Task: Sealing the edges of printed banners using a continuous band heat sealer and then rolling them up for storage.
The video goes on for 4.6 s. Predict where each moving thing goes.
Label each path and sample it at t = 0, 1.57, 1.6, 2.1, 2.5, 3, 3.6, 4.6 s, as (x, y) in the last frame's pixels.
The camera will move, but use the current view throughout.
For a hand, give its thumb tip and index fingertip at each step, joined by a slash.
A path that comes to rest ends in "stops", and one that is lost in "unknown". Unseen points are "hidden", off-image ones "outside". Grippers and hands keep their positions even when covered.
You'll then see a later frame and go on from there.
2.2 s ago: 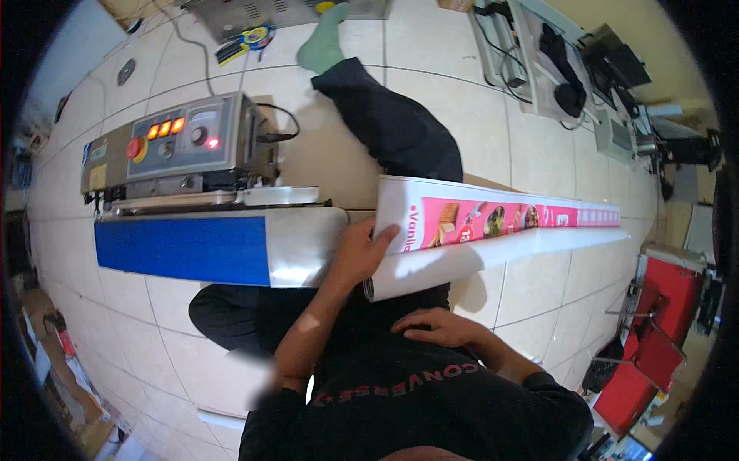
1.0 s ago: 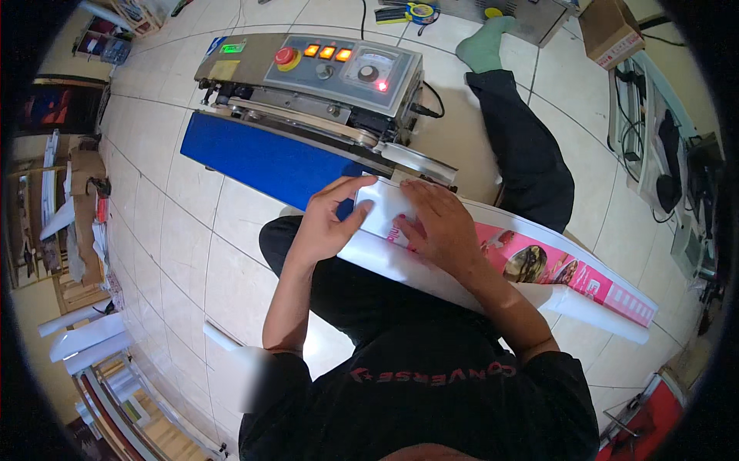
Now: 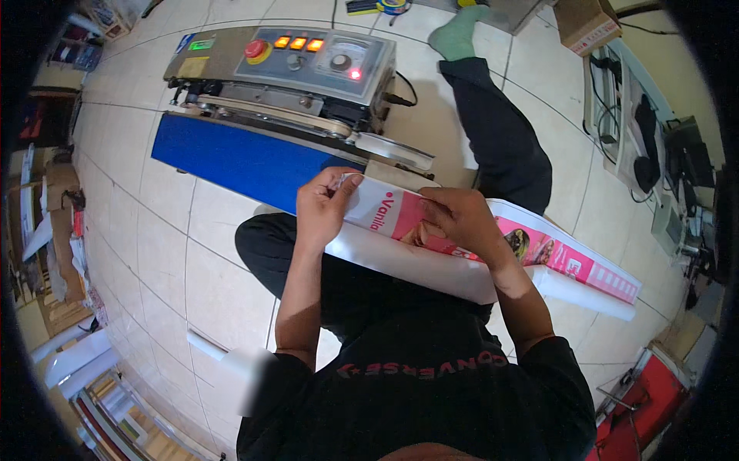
pink printed banner, partly rolled: (502, 256) (508, 245) (508, 245) (504, 249) (500, 242) (495, 239) (480, 228) (478, 221)
left hand: (357, 178)/(357, 177) (368, 164)/(368, 165) (371, 162)/(370, 163) (374, 155)/(374, 157) (382, 150)/(374, 149) (370, 161)/(358, 162) (332, 144)/(313, 152) (413, 180)/(393, 148)
right hand: (422, 208)/(419, 195) (427, 193)/(427, 190) (429, 192)/(429, 189) (480, 209)/(478, 207) (482, 199)/(482, 203) (478, 190)/(479, 195) (443, 165)/(447, 172) (419, 165)/(427, 163)

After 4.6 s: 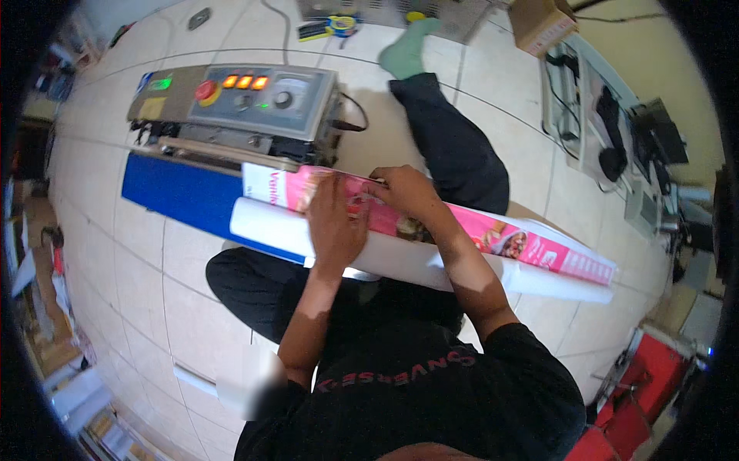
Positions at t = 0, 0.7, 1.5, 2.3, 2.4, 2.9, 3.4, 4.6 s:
pink printed banner, partly rolled: (433, 236) (410, 234) (403, 232) (389, 232) (389, 227) (396, 229) (439, 245) (442, 237)
left hand: (366, 204)/(344, 175) (329, 200)/(318, 185) (234, 184)/(207, 177) (219, 182)/(197, 172) (222, 181)/(199, 170) (218, 174)/(194, 166) (195, 174)/(176, 165) (197, 181)/(184, 178)
right hand: (371, 188)/(381, 184) (454, 214)/(455, 217) (461, 219)/(460, 216) (503, 219)/(515, 226) (504, 219)/(519, 226) (513, 224)/(521, 230) (515, 235)/(513, 232) (533, 236)/(534, 237)

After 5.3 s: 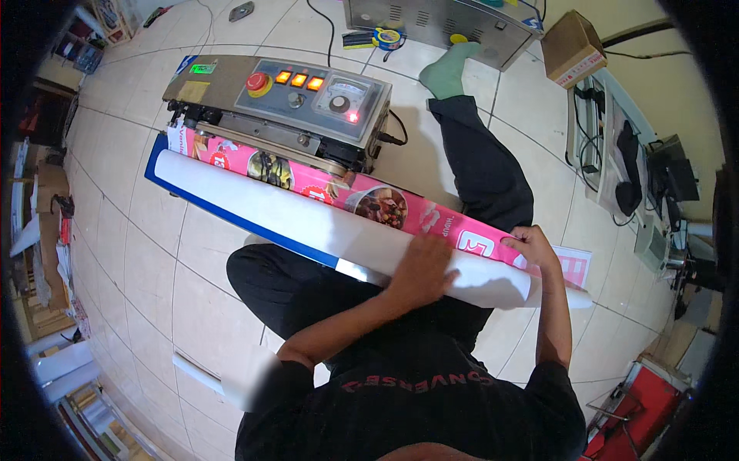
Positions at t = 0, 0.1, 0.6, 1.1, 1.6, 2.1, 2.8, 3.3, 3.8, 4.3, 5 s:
pink printed banner, partly rolled: (369, 225) (365, 225) (391, 228) (382, 223) (367, 222) (387, 234) (370, 231) (375, 226) (370, 226) (374, 226) (377, 224)
left hand: (454, 272)/(448, 245) (470, 279)/(466, 250) (456, 273)/(455, 242) (442, 266)/(441, 236) (479, 275)/(474, 247) (472, 305)/(476, 271) (457, 294)/(459, 259) (442, 282)/(443, 252) (423, 269)/(423, 246) (433, 269)/(441, 252) (419, 262)/(424, 246)
right hand: (503, 241)/(511, 244) (504, 242)/(511, 245) (507, 244)/(508, 243) (509, 242)/(514, 248) (509, 241)/(518, 248) (509, 240)/(514, 247) (509, 236)/(523, 243) (512, 244)/(515, 252) (568, 257)/(568, 264) (485, 230)/(486, 214) (544, 255)/(542, 253)

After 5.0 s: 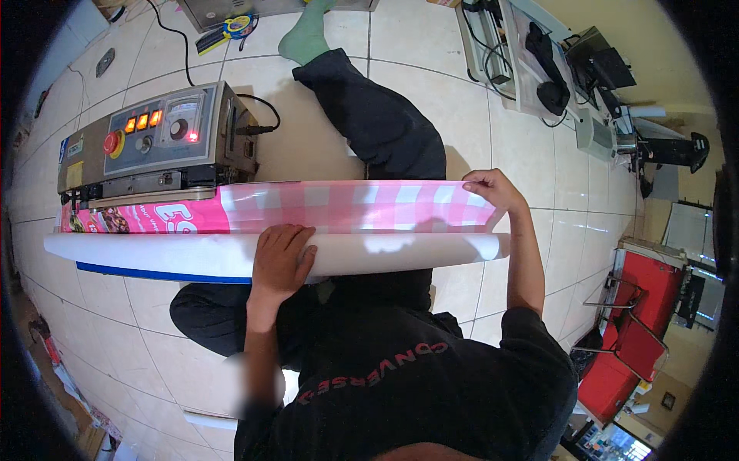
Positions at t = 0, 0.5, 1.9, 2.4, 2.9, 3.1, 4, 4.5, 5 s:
pink printed banner, partly rolled: (256, 225) (253, 223) (226, 236) (216, 242) (204, 218) (200, 218) (191, 246) (187, 242) (177, 247)
left hand: (311, 249)/(310, 231) (289, 248)/(286, 232) (336, 250)/(332, 235) (322, 246)/(315, 245) (329, 252)/(322, 242) (387, 261)/(379, 247) (399, 282)/(398, 264) (392, 274)/(389, 255) (368, 290)/(339, 256)
right hand: (465, 188)/(462, 185) (475, 189)/(473, 187) (447, 180)/(451, 186) (442, 177)/(446, 184) (428, 168)/(431, 175) (422, 168)/(421, 171) (382, 178)/(382, 179) (366, 180)/(369, 179) (347, 182)/(351, 181)

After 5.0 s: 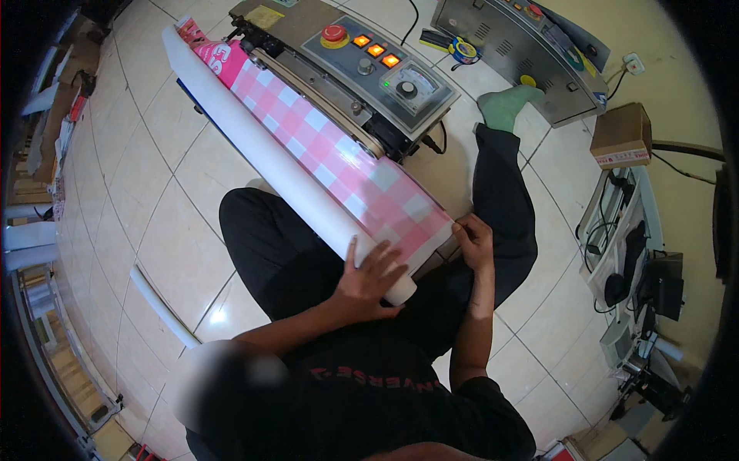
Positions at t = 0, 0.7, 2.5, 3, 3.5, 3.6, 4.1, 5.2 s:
pink printed banner, partly rolled: (291, 144) (276, 134) (240, 105) (236, 95) (235, 96) (234, 94) (226, 87) (217, 76)
left hand: (400, 309)/(407, 269) (386, 290)/(391, 263) (323, 224)/(336, 186) (328, 217)/(319, 179) (293, 157)/(267, 143) (291, 154)/(265, 141) (278, 140)/(256, 129) (250, 118)/(233, 109)
right hand: (454, 226)/(456, 227) (438, 209)/(442, 215) (416, 185)/(428, 195) stops

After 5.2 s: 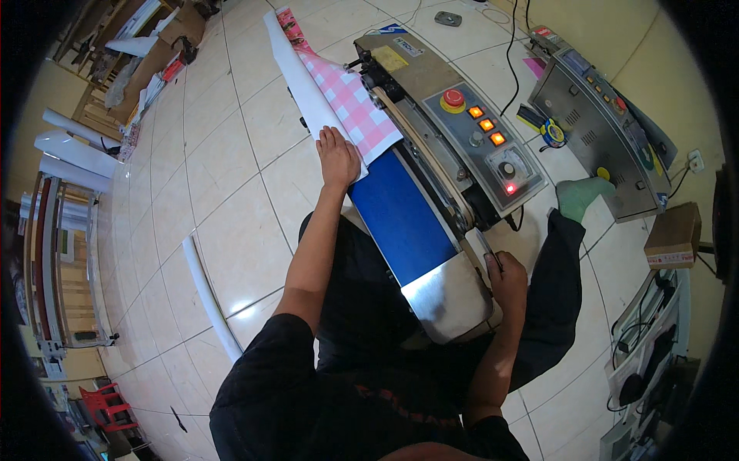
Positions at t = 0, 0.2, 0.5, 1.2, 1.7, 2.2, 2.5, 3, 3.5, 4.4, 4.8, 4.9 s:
pink printed banner, partly rolled: (323, 92) (321, 89) (318, 85) (317, 79) (308, 65) (274, 88) (273, 137) (283, 119) stops
white rolled banner with blue print: (230, 345) (230, 345) (230, 345) (230, 345) (230, 345) (230, 345) (230, 345) (230, 345) (218, 348) (259, 295) stops
left hand: (347, 143)/(332, 128) (343, 138)/(328, 124) (344, 131)/(323, 117) (336, 115)/(312, 102) (331, 105)/(305, 93) (254, 158)/(228, 148) (289, 254)/(269, 246) (253, 274)/(234, 265) (260, 362)/(246, 360) (243, 324)/(230, 317) stops
right hand: (489, 257)/(495, 265) (488, 258)/(494, 265) (488, 258)/(494, 266) (503, 259)/(505, 266) (514, 259)/(511, 271) (518, 256)/(514, 270) (523, 253)/(519, 266) (542, 265)/(546, 257) (539, 287)/(538, 280) (374, 236)/(359, 196) (247, 219)/(245, 205) (258, 243)/(255, 223)

